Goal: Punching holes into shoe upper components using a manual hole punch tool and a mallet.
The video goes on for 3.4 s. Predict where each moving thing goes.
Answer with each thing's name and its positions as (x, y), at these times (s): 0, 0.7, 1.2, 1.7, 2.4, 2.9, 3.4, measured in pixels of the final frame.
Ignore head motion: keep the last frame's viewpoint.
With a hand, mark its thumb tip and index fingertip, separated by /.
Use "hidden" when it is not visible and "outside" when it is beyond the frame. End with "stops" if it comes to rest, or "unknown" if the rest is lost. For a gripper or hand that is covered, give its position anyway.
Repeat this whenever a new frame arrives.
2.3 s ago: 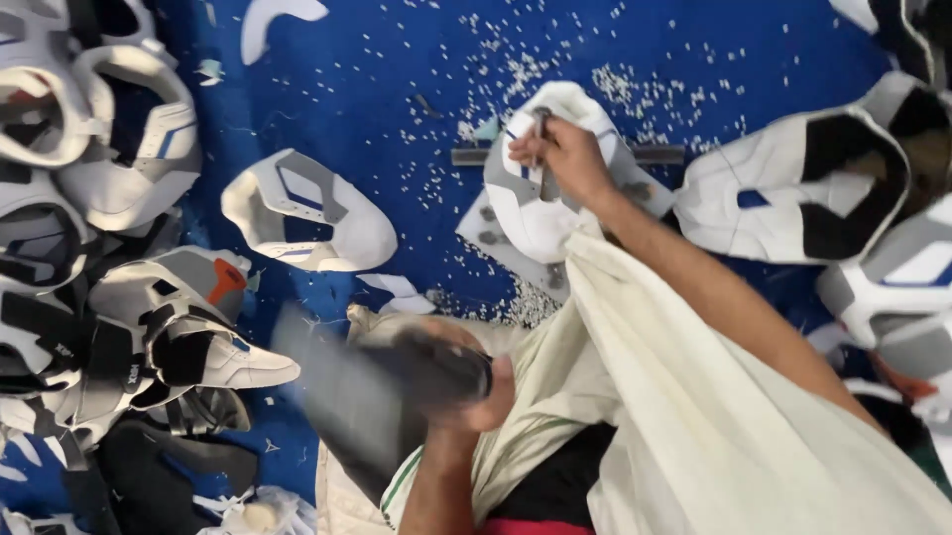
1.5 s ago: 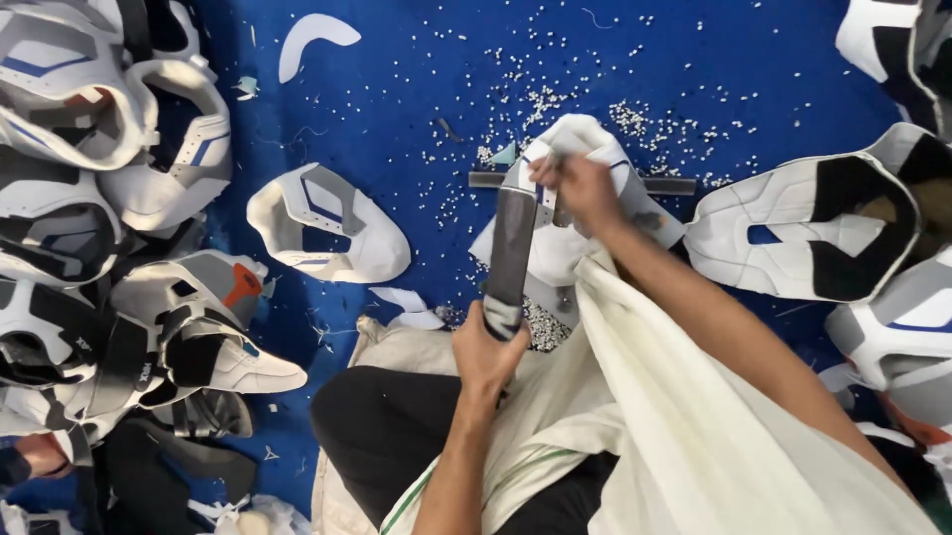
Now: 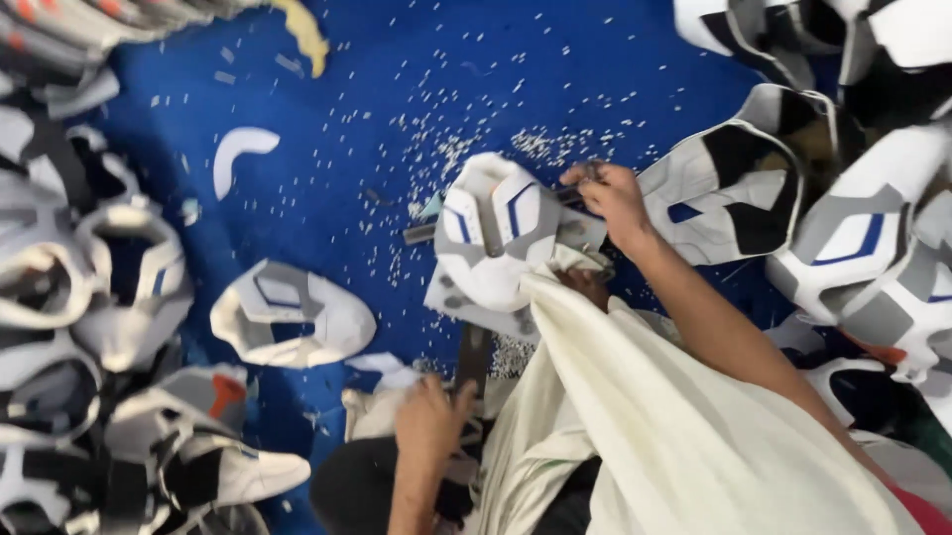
small metal hole punch: (589, 174) (762, 151) (537, 189) (566, 214) (596, 240) (569, 192) (520, 226)
black and white shoe upper: (717, 201) (679, 170) (472, 228) (498, 232) (491, 226) stops
left hand: (472, 389)/(435, 381) (400, 328)/(402, 335) (439, 254)/(441, 219) (495, 325)/(497, 283) (468, 279)/(431, 260) (469, 366)/(430, 332) (475, 443)/(439, 398)
right hand: (584, 186)/(570, 181) (734, 148)/(722, 140) (509, 226)/(508, 180) (567, 265)/(545, 242) (606, 244)/(586, 211) (557, 203)/(554, 204) (515, 229)/(513, 233)

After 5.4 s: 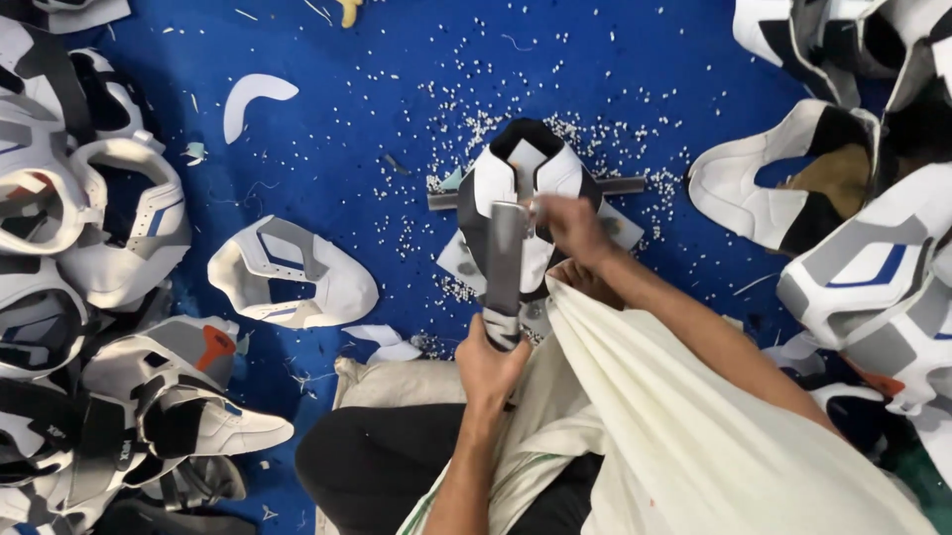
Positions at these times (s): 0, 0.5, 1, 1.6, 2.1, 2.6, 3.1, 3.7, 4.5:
flat metal bar mallet with wrapped handle: (504, 275) (511, 268) (514, 250) (494, 295) (421, 325) (477, 291) (324, 523) (363, 464) (473, 296)
small metal hole punch: (534, 211) (535, 188) (536, 177) (533, 177) (501, 203) (503, 194) (504, 185) (506, 178) (512, 186)
left hand: (529, 337)/(497, 320) (530, 327)/(500, 307) (524, 316)/(491, 291) (526, 312)/(492, 295) (488, 371)/(456, 357) (505, 343)/(476, 330) (469, 445)/(408, 410) (494, 371)/(457, 361) (509, 339)/(483, 328)
right hand: (540, 207)/(528, 201) (538, 189)/(527, 186) (532, 180)/(521, 172) (539, 170)/(528, 162) (499, 206)/(491, 211) (503, 231)/(491, 223) (503, 196)/(496, 198) (504, 193)/(500, 197) (507, 190)/(496, 186)

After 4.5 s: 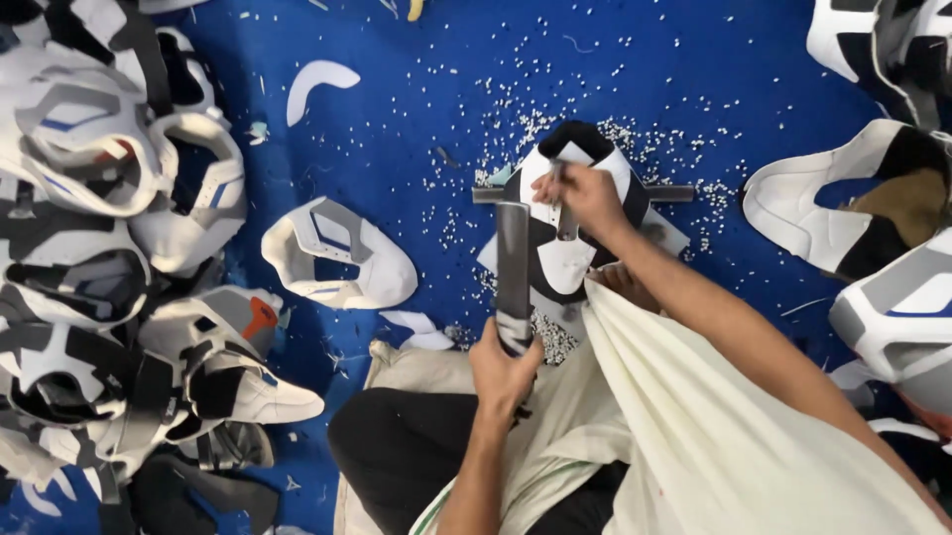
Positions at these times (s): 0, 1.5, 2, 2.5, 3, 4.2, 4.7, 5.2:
flat metal bar mallet with wrapped handle: (512, 278) (523, 343) (525, 343) (525, 343) (525, 343) (501, 347) (506, 330) (446, 331)
small metal hole punch: (556, 178) (705, 148) (884, 11) (609, 217) hidden (574, 193) (572, 221) (582, 187)
black and white shoe upper: (573, 205) (573, 205) (556, 130) hidden hidden hidden hidden hidden
black and white shoe upper: (851, 48) (851, 48) outside (531, 230) (581, 207) (574, 196) stops
left hand: (539, 329)/(513, 316) (524, 383)/(484, 357) (504, 154)/(492, 149) (487, 222)/(480, 218) (535, 252)/(555, 228) (505, 405)/(473, 351) (555, 340)/(522, 317) (530, 369)/(491, 347)
right hand: (551, 182)/(540, 176) (705, 147)/(693, 142) (858, 13)/outside (575, 240)/(585, 202) (614, 233)/(599, 206) (572, 203)/(571, 206) (571, 228)/(555, 212) (571, 190)/(564, 194)

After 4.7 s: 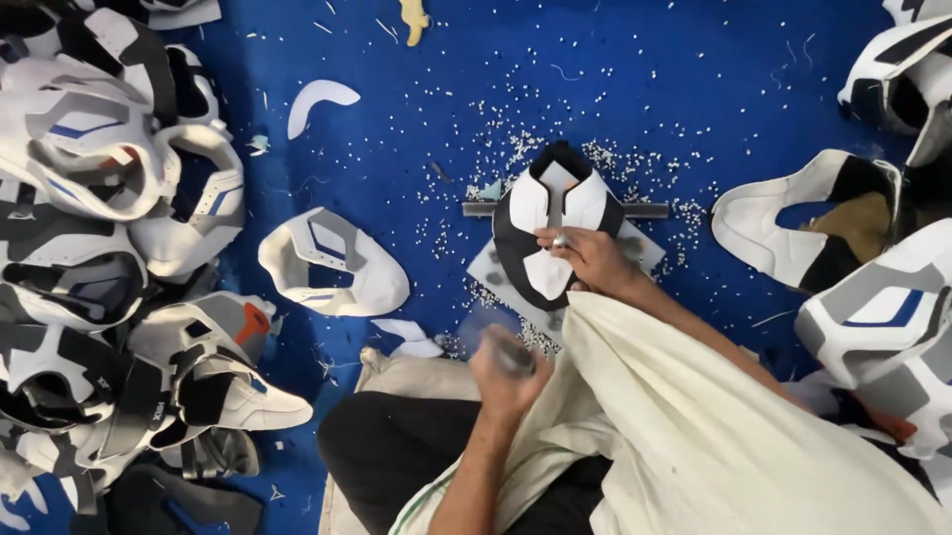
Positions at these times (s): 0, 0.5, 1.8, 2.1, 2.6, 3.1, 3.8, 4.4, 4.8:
flat metal bar mallet with wrapped handle: (500, 342) (454, 336) (553, 267) (523, 318) (496, 275) (502, 271) (511, 287) (500, 273) (512, 279)
small metal hole punch: (558, 242) (566, 211) hidden (571, 185) (578, 176) (597, 163) (531, 230) (545, 202) (535, 221)
left hand: (541, 357)/(510, 334) (520, 383)/(482, 361) (550, 336)/(524, 322) (552, 339)/(514, 313) (542, 348)/(501, 331) (527, 338)/(497, 323) stops
right hand: (557, 250)/(541, 234) (556, 213)/(549, 217) (568, 214)/(556, 206) (569, 183)/(561, 187) (577, 171)/(569, 176) (595, 158)/(585, 162) (536, 239)/(517, 230) (533, 212)/(525, 212) (535, 225)/(522, 217)

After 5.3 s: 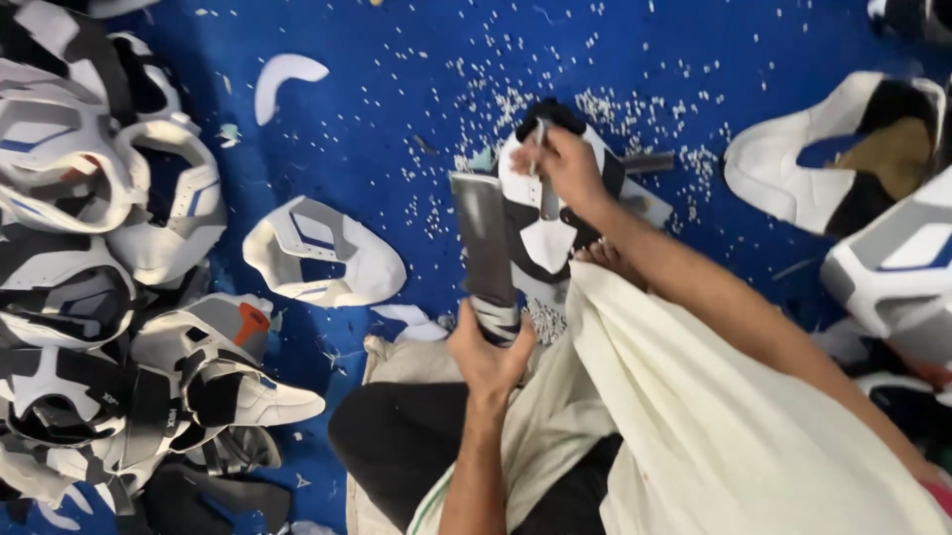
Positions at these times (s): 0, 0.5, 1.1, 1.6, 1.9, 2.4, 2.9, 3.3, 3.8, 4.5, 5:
flat metal bar mallet with wrapped handle: (486, 256) (476, 260) (489, 321) (469, 335) (455, 345) (455, 345) (455, 345) (455, 345) (480, 325) (446, 362) (472, 327)
small metal hole punch: (537, 146) (546, 133) (647, 88) (622, 113) (605, 130) (575, 160) (581, 195) (584, 214) (551, 177) (543, 193) (568, 169)
black and white shoe upper: (553, 190) (553, 190) (553, 190) (518, 176) hidden hidden hidden hidden hidden hidden hidden
black and white shoe upper: (827, 155) (827, 155) (827, 155) (827, 155) (709, 173) (492, 206) (527, 168) (515, 188) (546, 185) stops
left hand: (526, 316)/(495, 302) (521, 321)/(487, 302) (501, 375)/(456, 359) (506, 179)/(467, 168) (374, 228)/(362, 235) (468, 189)/(458, 159) (514, 247)/(525, 217) (528, 289)/(530, 254) (486, 379)/(458, 334) (520, 340)/(468, 313) (492, 353)/(451, 328)
right hand: (527, 160)/(518, 161) (537, 141)/(529, 148) (623, 103)/(617, 91) unknown

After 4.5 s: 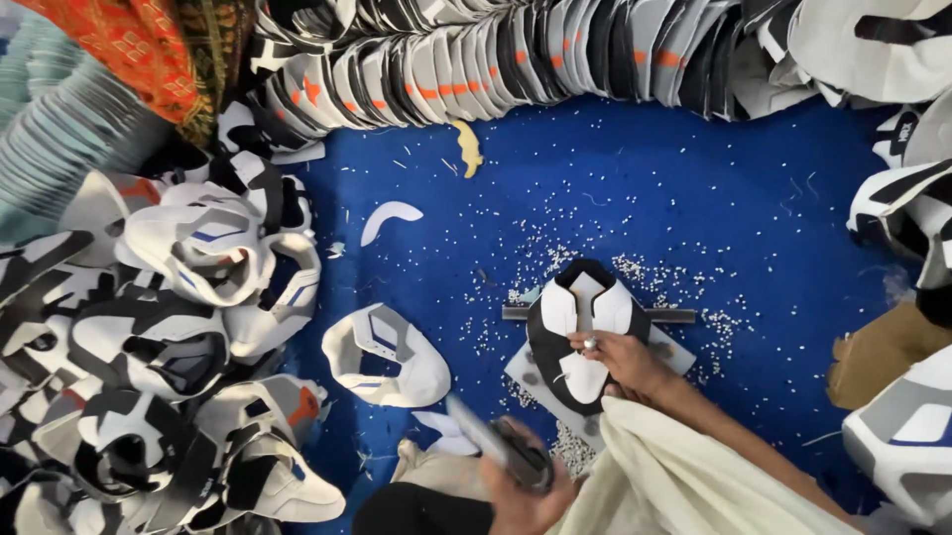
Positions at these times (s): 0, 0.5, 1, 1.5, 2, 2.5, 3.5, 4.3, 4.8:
flat metal bar mallet with wrapped handle: (503, 446) (513, 456) (529, 441) (532, 443) (536, 445) (533, 446) (532, 447) (529, 447) (523, 465)
small metal hole punch: (589, 345) (612, 329) (586, 381) (589, 382) (592, 384) (592, 384) (592, 387) (592, 386) (674, 359)
left hand: (560, 464)/(517, 428) (526, 499)/(489, 463) (536, 496)/(496, 454) (542, 505)/(499, 454) (547, 505)/(503, 457) (544, 501)/(501, 455) (539, 506)/(504, 467) (537, 505)/(504, 470) outside/(499, 500)
right hand: (587, 353)/(573, 338) (613, 325)/(603, 340) (585, 392)/(590, 398) (595, 391)/(598, 398) (593, 395)/(597, 401) (593, 395)/(600, 400) (592, 396)/(597, 402) (591, 397)/(595, 400) (663, 356)/(654, 350)

